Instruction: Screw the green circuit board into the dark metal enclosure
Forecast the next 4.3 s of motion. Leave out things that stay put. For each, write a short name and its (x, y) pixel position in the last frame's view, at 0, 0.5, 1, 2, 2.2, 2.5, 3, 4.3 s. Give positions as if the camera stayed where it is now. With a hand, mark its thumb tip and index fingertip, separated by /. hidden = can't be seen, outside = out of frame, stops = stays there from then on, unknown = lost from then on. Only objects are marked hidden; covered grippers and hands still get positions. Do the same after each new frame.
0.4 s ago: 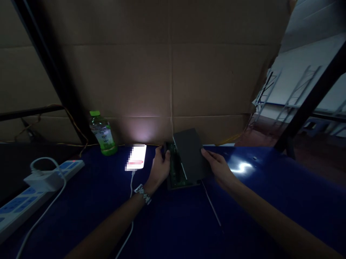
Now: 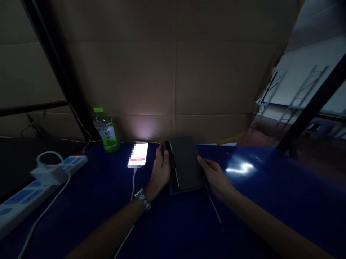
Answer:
dark metal enclosure cover: (187, 163) (184, 165) (185, 165) (194, 148) (191, 148) (189, 146) (184, 146) (185, 163)
enclosure base with green circuit board: (173, 173) (172, 172) (172, 171) hidden hidden hidden (186, 139) (183, 156)
long screwdriver with blue handle: (212, 202) (212, 202) (212, 202) (212, 202) (212, 202) (212, 202) (209, 192) (203, 188)
left hand: (167, 150)/(165, 144) (166, 149)/(164, 142) (166, 149)/(165, 142) (162, 162)/(164, 160) (162, 163)/(166, 163) (168, 157)/(173, 156) (194, 181)/(198, 180) (180, 166)/(183, 164)
right hand: (197, 156)/(190, 160) (195, 160)/(188, 163) (194, 159)/(189, 164) (201, 154)/(201, 147) (198, 156)/(197, 148) (196, 156)/(195, 147) (191, 156)/(191, 147) (197, 172)/(205, 176)

